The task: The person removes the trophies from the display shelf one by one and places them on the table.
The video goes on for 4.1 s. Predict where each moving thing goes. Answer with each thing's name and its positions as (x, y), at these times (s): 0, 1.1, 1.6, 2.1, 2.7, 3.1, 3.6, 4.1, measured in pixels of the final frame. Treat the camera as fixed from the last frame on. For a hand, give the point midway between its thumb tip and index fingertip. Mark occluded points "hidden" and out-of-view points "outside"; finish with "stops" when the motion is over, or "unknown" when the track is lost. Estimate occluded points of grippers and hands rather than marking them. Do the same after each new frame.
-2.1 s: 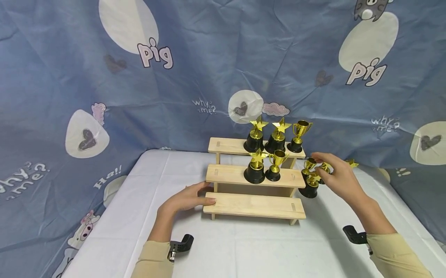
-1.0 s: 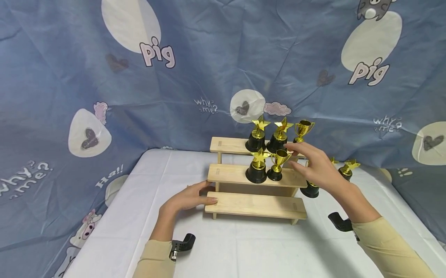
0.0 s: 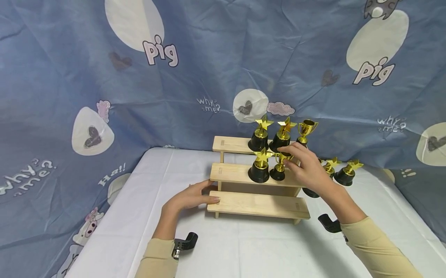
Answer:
small gold cup trophy: (280, 166) (300, 168) (308, 168) (323, 165) (341, 165) (345, 167) (342, 174) (336, 181)
right hand: (276, 156) (297, 157) (304, 157) (320, 154) (338, 155) (343, 156) (340, 163) (332, 172)

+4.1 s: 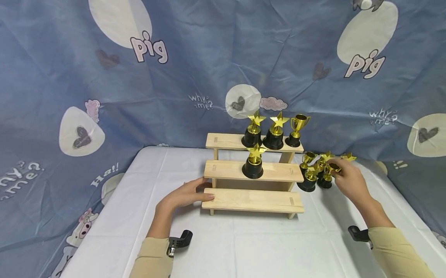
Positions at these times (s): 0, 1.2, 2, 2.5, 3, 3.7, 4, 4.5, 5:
gold star trophy: (254, 162) (254, 162) (254, 162) (254, 162) (254, 162) (254, 162) (254, 163) (260, 162) (273, 161)
right hand: (325, 166) (326, 168) (314, 155) (279, 154) (254, 150) (252, 149) (252, 150) (260, 149) (274, 147)

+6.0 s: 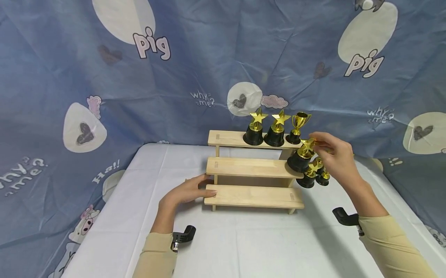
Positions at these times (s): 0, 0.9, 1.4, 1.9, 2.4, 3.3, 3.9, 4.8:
gold star trophy: (302, 156) (339, 153) (352, 156) (358, 161) (350, 169) (342, 175) (343, 176) (346, 176)
right hand: (307, 141) (348, 138) (364, 141) (369, 148) (358, 156) (350, 163) (349, 166) (347, 154)

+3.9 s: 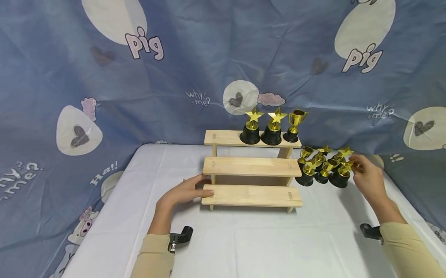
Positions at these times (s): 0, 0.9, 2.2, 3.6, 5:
small gold cup trophy: (293, 126) (293, 126) (294, 127) (310, 133) (315, 166)
right hand: (348, 163) (346, 152) (289, 115) (308, 122) (312, 155)

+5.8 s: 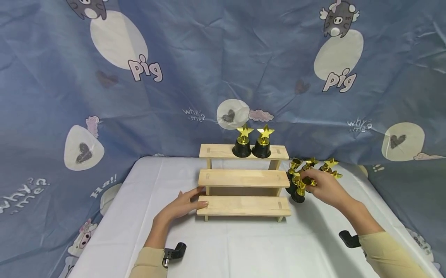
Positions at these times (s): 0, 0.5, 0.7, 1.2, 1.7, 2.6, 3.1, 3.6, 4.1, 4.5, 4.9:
small gold cup trophy: (302, 190) (301, 197) stops
right hand: (298, 182) (297, 189) (296, 190) (296, 191) (296, 191) (292, 172) (284, 150) (275, 135) (262, 130) stops

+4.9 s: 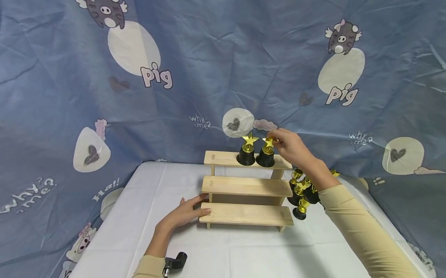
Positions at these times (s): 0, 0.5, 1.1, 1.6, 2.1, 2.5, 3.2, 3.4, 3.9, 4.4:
gold star trophy: (267, 151) (269, 152) (276, 156) (283, 158) (291, 160) (298, 162) (303, 164) (304, 165) (310, 168) (319, 173)
right hand: (265, 141) (268, 141) (276, 144) (283, 146) (294, 148) (302, 150) (309, 152) (310, 154) (315, 156) (323, 161)

